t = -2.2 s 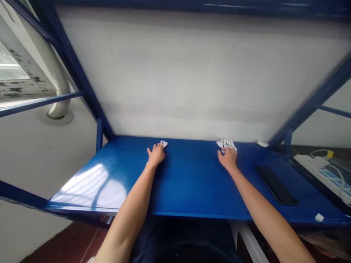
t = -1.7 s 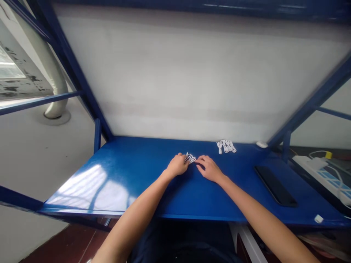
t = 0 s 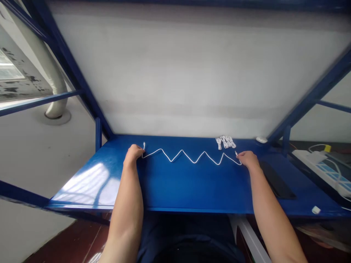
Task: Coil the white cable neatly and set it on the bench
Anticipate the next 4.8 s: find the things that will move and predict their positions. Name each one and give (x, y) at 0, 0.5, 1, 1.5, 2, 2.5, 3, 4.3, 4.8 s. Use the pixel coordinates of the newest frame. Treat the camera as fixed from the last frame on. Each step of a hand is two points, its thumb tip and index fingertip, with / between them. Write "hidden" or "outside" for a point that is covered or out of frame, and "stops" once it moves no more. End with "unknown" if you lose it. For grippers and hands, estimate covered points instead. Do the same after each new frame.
left hand: (144, 152)/(143, 153) (146, 152)/(144, 154) (185, 160)/(184, 160) (187, 156)/(185, 161) (188, 165)/(186, 165) (189, 163)/(188, 165) (192, 151)/(191, 159) (190, 155)/(186, 161) (192, 153)/(188, 161)
right hand: (236, 157)/(237, 157) (234, 157)/(236, 156) (190, 161)/(189, 157) (190, 162)/(187, 162) (190, 153)/(192, 154) (186, 155)/(189, 162) (193, 149)/(190, 158) (239, 155)/(240, 154) (234, 155)/(234, 156)

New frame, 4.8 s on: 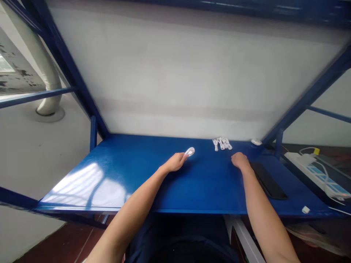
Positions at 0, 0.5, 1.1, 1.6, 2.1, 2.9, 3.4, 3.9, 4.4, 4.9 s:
white cable: (189, 153) (190, 151) (192, 156) (191, 156) (193, 159) (193, 161) (192, 160) (189, 155) (186, 154) (185, 156)
left hand: (189, 154)/(185, 162) (190, 150)/(189, 160) (193, 155)/(188, 165) (191, 156)/(188, 165) (191, 162)/(186, 162) (192, 163)/(188, 162) (190, 161)/(187, 162) (188, 153)/(186, 161) (185, 151)/(185, 157) (185, 153)/(185, 159)
right hand: (231, 157)/(230, 158) (192, 163)/(193, 167) (192, 165)/(192, 167) (193, 165)/(192, 167) (196, 153)/(195, 154) unknown

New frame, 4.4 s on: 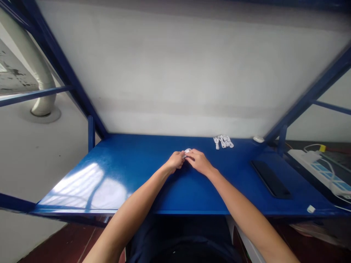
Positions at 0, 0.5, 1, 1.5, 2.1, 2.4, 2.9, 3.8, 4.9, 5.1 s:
right hand: (187, 158)/(182, 156) (188, 156)/(185, 158) (188, 156)/(185, 158) (188, 155)/(186, 155) (188, 155)/(188, 153) (189, 157)/(184, 155) (189, 154)/(186, 156) (188, 156)/(187, 153) (187, 157)/(188, 158) (188, 157)/(189, 158)

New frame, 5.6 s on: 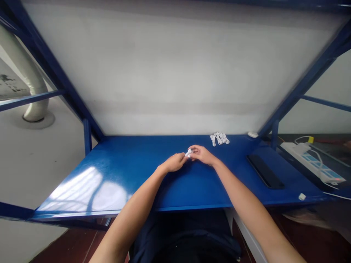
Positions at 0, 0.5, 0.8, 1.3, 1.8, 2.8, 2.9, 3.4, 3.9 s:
left hand: (189, 157)/(186, 163) (180, 153)/(181, 153) (180, 154)/(181, 154) (182, 159)/(175, 147) (183, 164)/(175, 147) unknown
right hand: (189, 156)/(188, 151) (191, 152)/(192, 152) (192, 151)/(191, 149) (193, 153)/(195, 144) (190, 161)/(195, 146) unknown

